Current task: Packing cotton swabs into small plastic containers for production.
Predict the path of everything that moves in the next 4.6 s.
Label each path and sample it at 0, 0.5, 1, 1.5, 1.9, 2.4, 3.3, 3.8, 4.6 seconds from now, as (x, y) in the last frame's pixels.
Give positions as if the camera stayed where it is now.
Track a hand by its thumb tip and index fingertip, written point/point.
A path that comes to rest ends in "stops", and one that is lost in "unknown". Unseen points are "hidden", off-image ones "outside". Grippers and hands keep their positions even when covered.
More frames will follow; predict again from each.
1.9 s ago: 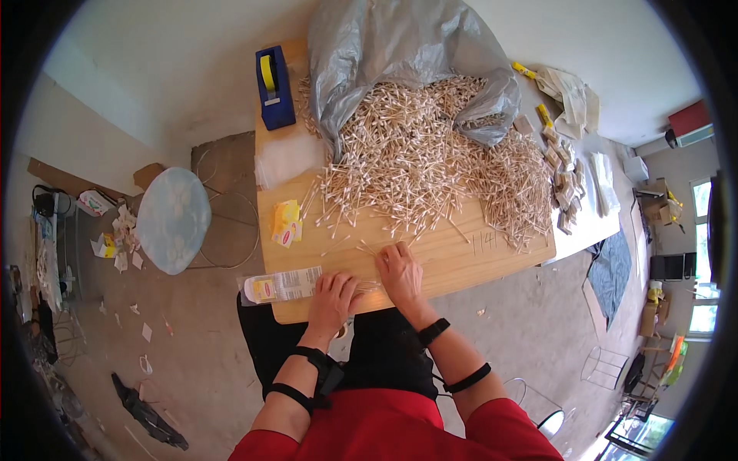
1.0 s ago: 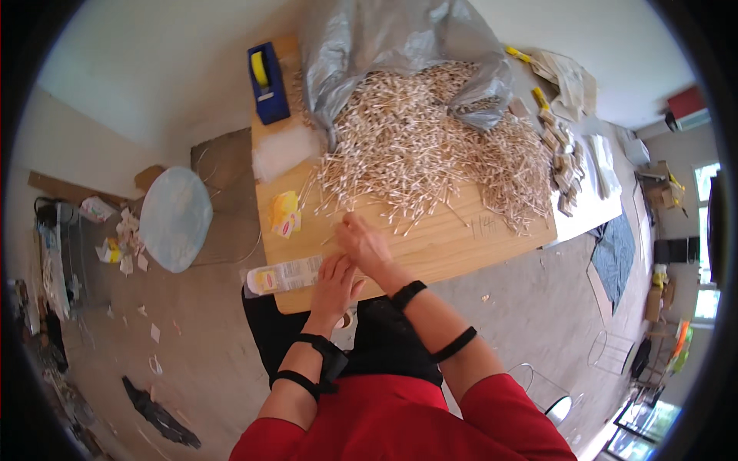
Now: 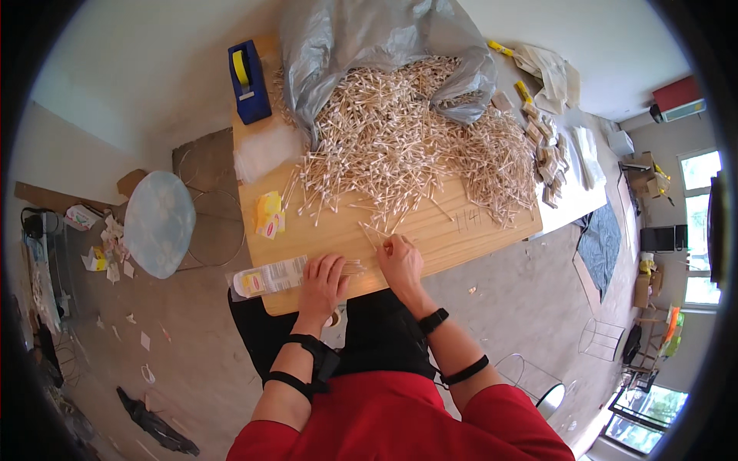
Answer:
right hand: (380, 246)/(387, 243) (367, 248)/(366, 245) (365, 250)/(365, 242) (369, 227)/(376, 229) (376, 250)/(381, 248) (367, 255)/(368, 252) (369, 225)/(373, 226) (380, 228)/(384, 230) (361, 231)/(363, 229)

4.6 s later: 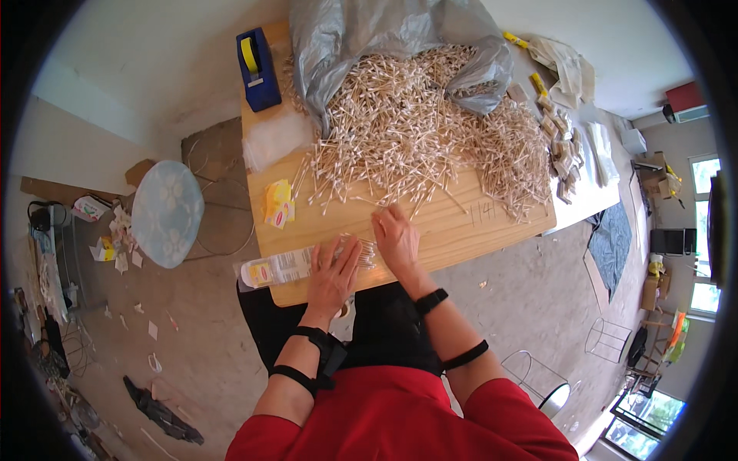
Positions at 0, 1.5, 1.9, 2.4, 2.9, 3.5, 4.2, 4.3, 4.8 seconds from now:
bunch of wooden cotton swabs: (361, 252) (359, 248) (361, 248) (363, 248) (340, 257) (315, 260) (314, 256) stops
left hand: (353, 268)/(358, 245) (356, 269)/(346, 221) (350, 244)/(328, 216) (351, 241)/(338, 217) (330, 246)/(319, 223) (289, 287)/(270, 262) (331, 292)/(307, 249) (330, 292)/(308, 249) (314, 282)/(306, 249)
right hand: (373, 222)/(375, 220) (381, 251)/(378, 235) (380, 242)/(376, 224) (380, 236)/(374, 221) (354, 246)/(346, 234) (324, 282)/(314, 252) (318, 268)/(313, 239) (318, 268)/(313, 239) (338, 269)/(340, 240)

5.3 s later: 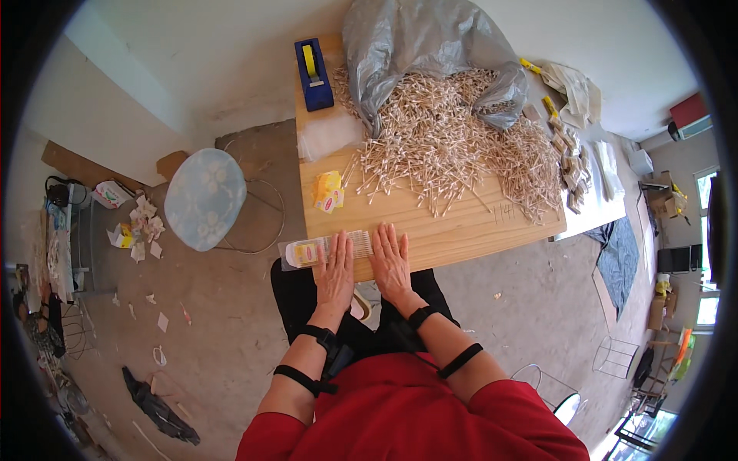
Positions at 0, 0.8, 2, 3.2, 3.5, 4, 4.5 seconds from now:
bunch of wooden cotton swabs: (357, 243) (357, 244) (318, 251) (322, 250) (323, 251) (337, 248) (333, 250)
right hand: (371, 257)/(376, 231) (363, 273)/(375, 241) (361, 256)/(356, 231) (341, 261)/(336, 235) (341, 262)/(335, 234) (358, 239)/(353, 219) (350, 238)/(341, 224)

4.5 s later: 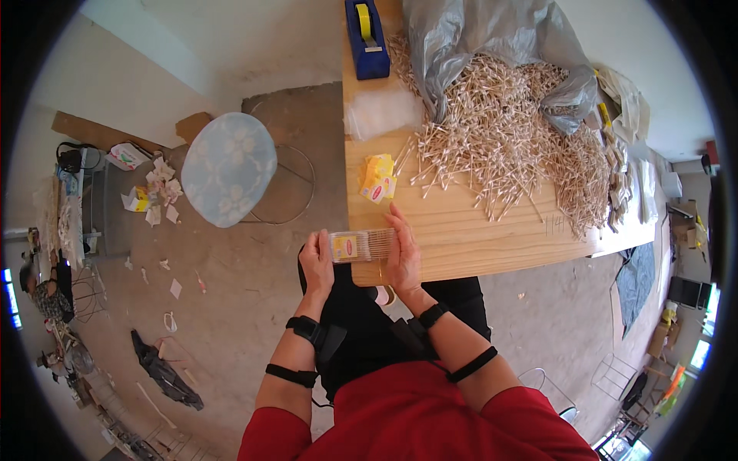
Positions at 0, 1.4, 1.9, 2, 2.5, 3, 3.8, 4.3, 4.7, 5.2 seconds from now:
bunch of wooden cotton swabs: (376, 244) (362, 244) (360, 243) (360, 243) (362, 243) (358, 245) (359, 241) (357, 241) (359, 241) (364, 245)
left hand: (323, 231)/(327, 241) (359, 273)/(358, 237) (355, 266)/(359, 235) (355, 266)/(359, 236) (359, 272)/(360, 236) unknown
right hand: (396, 233)/(388, 216) (378, 265)/(379, 258) (379, 266)/(379, 261) (379, 265)/(378, 260) (376, 262)/(376, 257) (379, 258)/(378, 247) (370, 254)/(374, 234) (366, 252)/(369, 224) (366, 253)/(370, 227) (392, 240)/(390, 224)

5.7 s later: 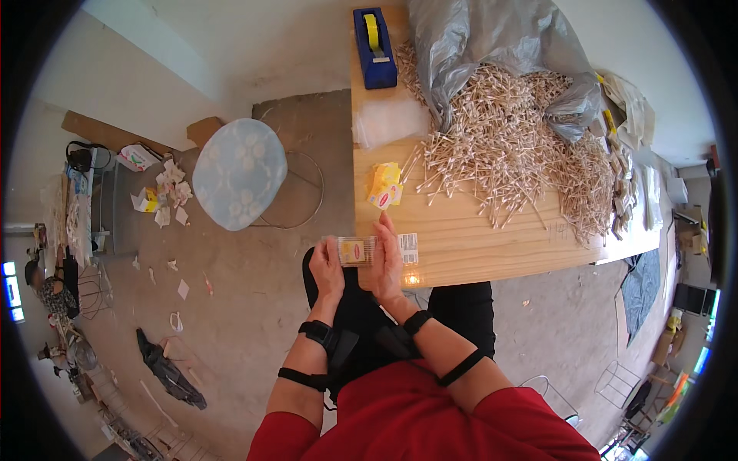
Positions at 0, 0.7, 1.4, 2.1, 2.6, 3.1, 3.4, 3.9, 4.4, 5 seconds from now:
bunch of wooden cotton swabs: hidden hidden (453, 228) (444, 231) (444, 245) (445, 252) (443, 252) (442, 257) stops
left hand: (328, 236)/(338, 242) (310, 241)/(307, 233) (434, 274)/(438, 262) (437, 262)/(438, 256) (435, 260)/(436, 251) (437, 262)/(438, 255) (436, 264)/(435, 258) (440, 263)/(440, 244) stops
right hand: (376, 241)/(372, 224) (396, 239)/(403, 223) (472, 235)/(472, 233) (459, 235)/(461, 233) (457, 249)/(460, 247) (453, 239)/(456, 234) (454, 244)/(458, 240) (449, 248)/(455, 243) (461, 232)/(463, 231) (478, 240)/(480, 239)

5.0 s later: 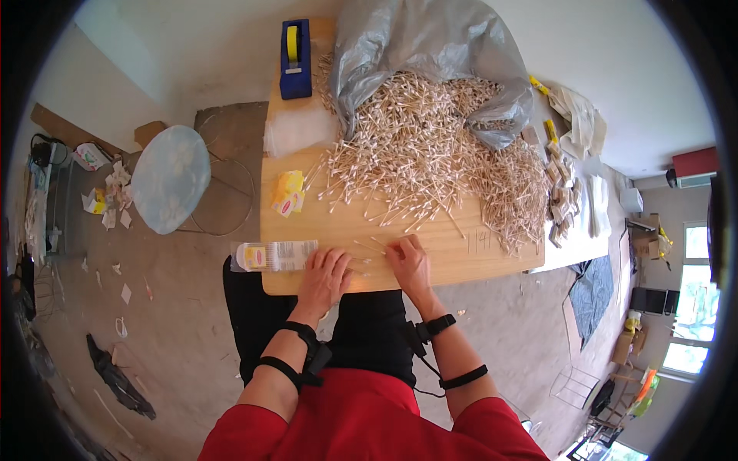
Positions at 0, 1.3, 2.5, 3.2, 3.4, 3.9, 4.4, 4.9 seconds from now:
bunch of wooden cotton swabs: (355, 267) (356, 264) (377, 256) (372, 246) (371, 249) (361, 260) (357, 261) (369, 245)
left hand: (348, 275)/(349, 256) (351, 273)/(351, 250) (368, 267)/(373, 250) (371, 266)/(376, 246) (371, 266)/(374, 248) (358, 274)/(362, 254) (351, 270)/(353, 248) (374, 262)/(373, 239)
right hand: (390, 248)/(392, 246) (378, 240)/(379, 232) (402, 221)/(400, 215) (378, 218)/(378, 216) (388, 222)/(386, 221) (378, 244)/(375, 239) (370, 205)/(376, 211) (411, 197)/(415, 182)

